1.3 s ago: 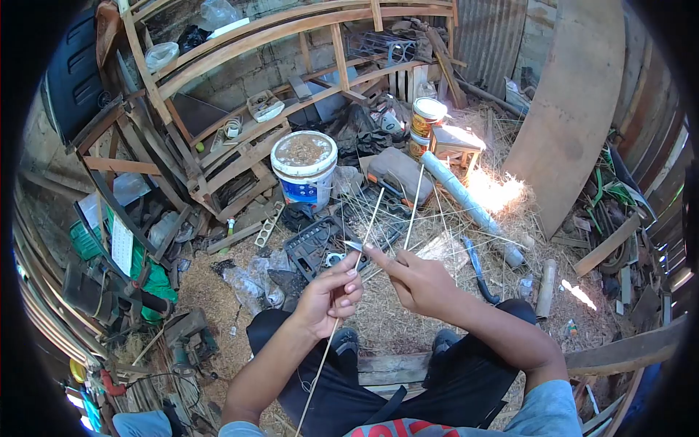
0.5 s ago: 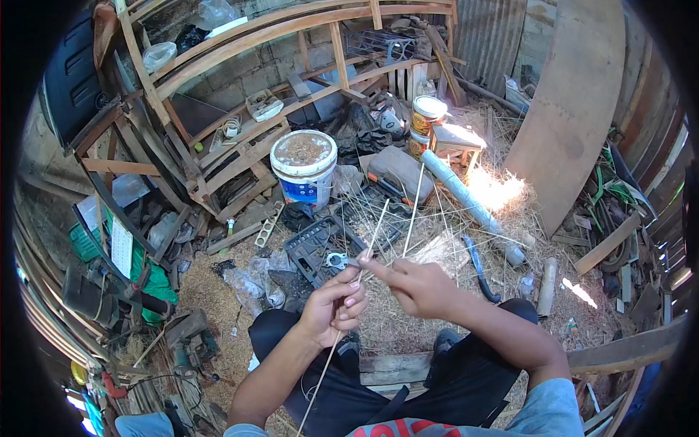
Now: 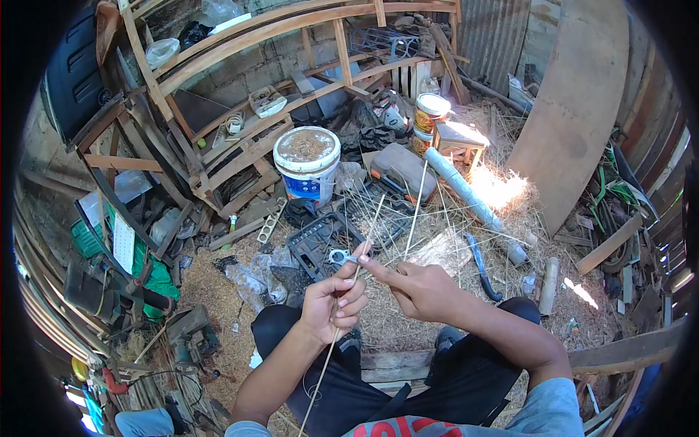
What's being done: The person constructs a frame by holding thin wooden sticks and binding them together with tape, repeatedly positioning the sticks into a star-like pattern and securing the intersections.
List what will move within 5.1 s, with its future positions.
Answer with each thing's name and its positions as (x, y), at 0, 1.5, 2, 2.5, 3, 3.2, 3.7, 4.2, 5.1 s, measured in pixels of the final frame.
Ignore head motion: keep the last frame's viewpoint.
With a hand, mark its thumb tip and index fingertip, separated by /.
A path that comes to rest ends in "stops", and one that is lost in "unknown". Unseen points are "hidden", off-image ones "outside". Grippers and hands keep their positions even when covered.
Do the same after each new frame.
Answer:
thin bamboo stick: (343, 315) (338, 319) (341, 319) (342, 326) (343, 333) (336, 323) (345, 326) (349, 319) (350, 319)
small knife: (368, 265) (387, 261) (392, 250) (402, 231) (463, 181) (419, 235) (414, 214) (379, 273) (380, 276)
right hand: (397, 287)/(368, 257) (402, 272)/(392, 252) (403, 262)/(396, 240) (414, 243)/(407, 223) (460, 179)/(459, 184) (416, 240)/(414, 237) (421, 230)/(419, 213) (392, 284)/(384, 266) (389, 283)/(384, 267)

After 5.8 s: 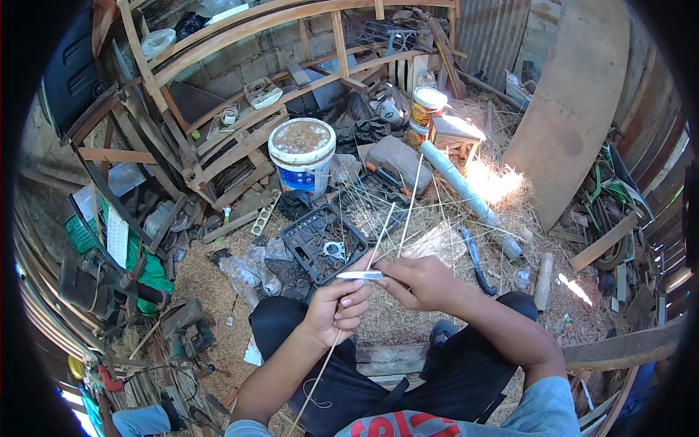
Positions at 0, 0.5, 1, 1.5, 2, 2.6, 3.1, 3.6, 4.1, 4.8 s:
small knife: (377, 275) (431, 205) (398, 245) (394, 261) (407, 230) (368, 271) (382, 241) (451, 185) (364, 266) (363, 281)
left hand: (357, 282)/(373, 256) (363, 290)/(380, 262) (363, 290)/(381, 261) (365, 292)/(383, 262) (365, 281)/(379, 261) (361, 283)/(373, 262) (363, 287)/(377, 261) (366, 297)/(383, 270) (352, 281)/(365, 257) (355, 283)/(368, 261)
right hand: (386, 283)/(377, 268) (433, 216)/(429, 212) (406, 250)/(401, 239) (406, 262)/(400, 251) (413, 240)/(408, 225) (393, 286)/(366, 262) (407, 260)/(386, 231) (454, 197)/(449, 172) (397, 283)/(369, 258) (392, 293)/(364, 270)

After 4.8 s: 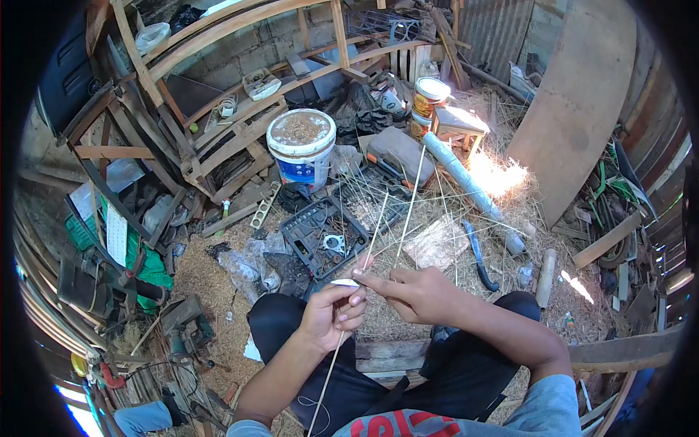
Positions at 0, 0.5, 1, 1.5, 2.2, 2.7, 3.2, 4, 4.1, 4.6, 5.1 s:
thin bamboo stick: (348, 314) (352, 323) (342, 317) (354, 321) (354, 102) (361, 200) (391, 236) (409, 195) (399, 189) (405, 183) (403, 181)
small knife: (360, 284) (408, 213) (355, 279) (437, 195) (441, 196) (418, 221) (443, 203) (446, 199) (413, 215) (362, 244) (367, 241)
left hand: (351, 286)/(366, 262) (360, 294)/(376, 269) (345, 286)/(361, 260) (361, 299)/(381, 272) (359, 112)/(370, 108) (357, 201)/(367, 193) (351, 250)/(368, 239) (345, 267)/(377, 241) (343, 260)/(371, 230) (353, 250)/(376, 224) (357, 253)/(365, 234)
right hand: (391, 296)/(362, 273) (420, 234)/(407, 201) (390, 296)/(357, 271) (438, 207)/(432, 181) (422, 201)/(419, 193) (400, 231)/(397, 229) (435, 219)/(437, 199) (429, 209)/(436, 175) (405, 236)/(407, 192) (394, 269)/(368, 237) (395, 265)/(371, 234)

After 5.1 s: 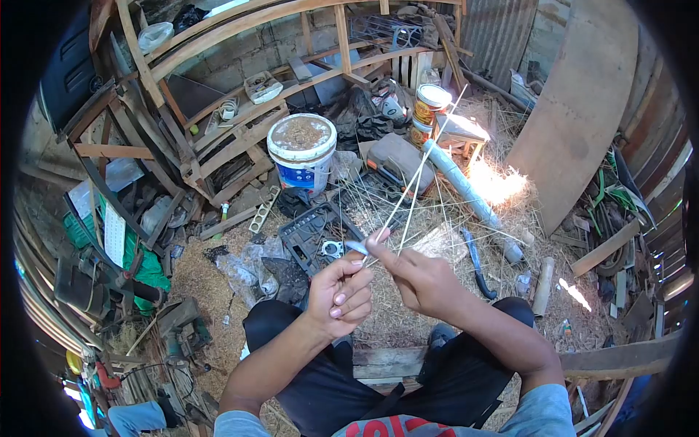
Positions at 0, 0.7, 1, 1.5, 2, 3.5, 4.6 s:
thin bamboo stick: (406, 192) (414, 200) (414, 204) (403, 182) (413, 199) (411, 178) (438, 211)
small knife: (369, 251) (419, 199) (474, 177) (364, 258) (415, 201) (368, 260) (484, 162)
left hand: (358, 263)/(368, 244) (365, 282)/(388, 247) (356, 285)/(381, 253) (350, 269)/(372, 236) (363, 283)/(384, 248) (356, 270)/(376, 236) (369, 297)/(394, 262)
right hand: (396, 275)/(373, 245) (432, 226)/(421, 190) (471, 192)/(467, 166) (391, 285)/(367, 256) (430, 229)/(418, 192) (396, 284)/(372, 255) (489, 178)/(486, 148)

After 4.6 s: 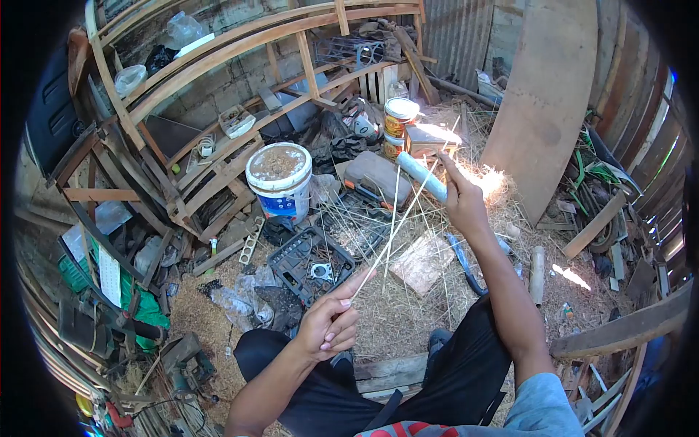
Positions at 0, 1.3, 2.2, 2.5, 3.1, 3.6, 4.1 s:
thin bamboo stick: (402, 221) (368, 200) (383, 227) (369, 203) (359, 198) (371, 197) (370, 200)
small knife: (444, 167) (345, 261) (422, 178) (482, 164) (337, 272) (344, 277) (369, 235)
left hand: (347, 308)/(368, 274) (333, 281)/(348, 249) (337, 297)/(358, 268) (323, 295)/(344, 266) (325, 282)/(343, 251) (333, 278)/(354, 246) (338, 285)/(356, 250)
right hand: (452, 181)/(444, 153) (373, 283)/(347, 257) (436, 191)/(425, 169) (477, 167)/(478, 150) (367, 290)/(338, 264) (372, 293)/(342, 264) (385, 255)/(367, 221)

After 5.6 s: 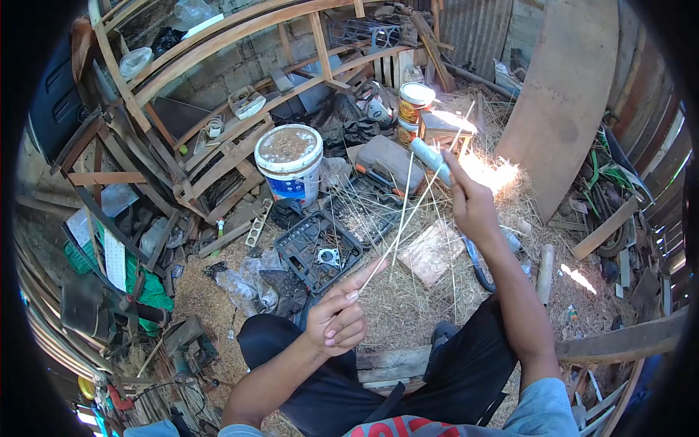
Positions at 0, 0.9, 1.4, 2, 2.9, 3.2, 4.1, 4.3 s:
thin bamboo stick: (413, 210) (357, 189) (360, 190) (366, 192) (372, 190) (376, 190) (395, 211) (400, 212)
small knife: (449, 167) (544, 167) (330, 281) (341, 275) (341, 277) (349, 257) (422, 185) (436, 172)
left hand: (353, 299)/(380, 264) (279, 302)/(306, 270) (314, 277)/(338, 241) (324, 277)/(347, 241) (330, 284)/(348, 249) (330, 285)/(349, 252) (335, 304)/(362, 270) (326, 306)/(355, 275)
right hand: (457, 182)/(448, 153) (539, 163)/(544, 148) (357, 300)/(328, 273) (363, 297)/(341, 266) (374, 296)/(342, 269) (377, 285)/(348, 256) (433, 206)/(421, 174) (447, 192)/(438, 158)

